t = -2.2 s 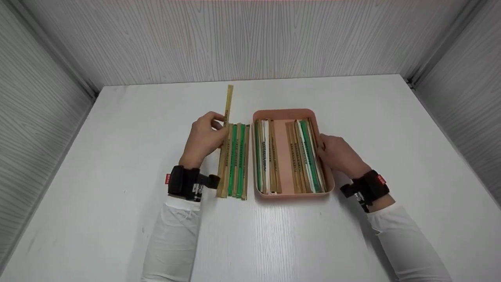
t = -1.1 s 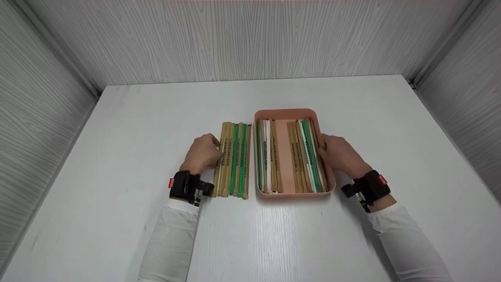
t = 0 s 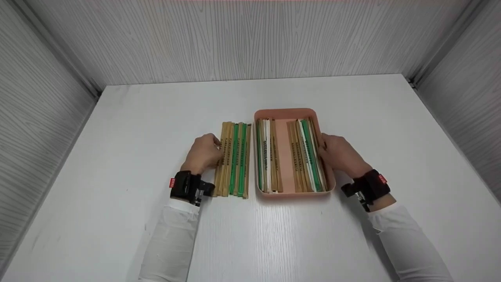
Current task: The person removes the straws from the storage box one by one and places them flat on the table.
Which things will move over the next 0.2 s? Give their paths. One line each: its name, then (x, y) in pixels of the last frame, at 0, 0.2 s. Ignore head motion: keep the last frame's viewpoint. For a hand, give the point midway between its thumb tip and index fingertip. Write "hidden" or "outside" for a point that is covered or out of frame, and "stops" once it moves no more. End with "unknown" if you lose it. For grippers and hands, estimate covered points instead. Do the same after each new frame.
left hand: (217, 146) (218, 136)

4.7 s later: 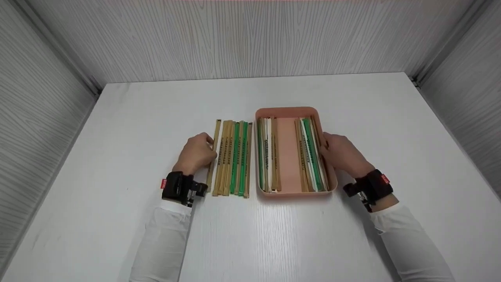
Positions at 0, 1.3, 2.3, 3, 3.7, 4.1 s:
brown paper-wrapped straw: (301, 156) (301, 156) (301, 156) (301, 156) (295, 142) (294, 120)
left hand: (209, 145) (214, 139) (294, 140) (298, 148) (293, 130) (292, 117)

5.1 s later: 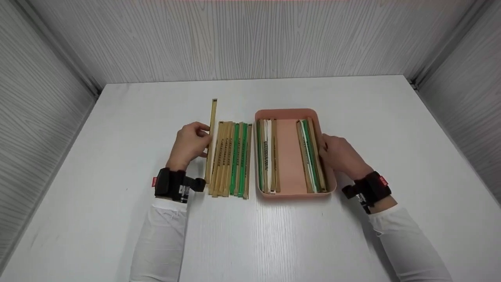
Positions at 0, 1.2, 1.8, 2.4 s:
brown paper-wrapped straw: (211, 142) (211, 158) stops
left hand: (208, 128) (209, 143) (208, 143) (227, 120)

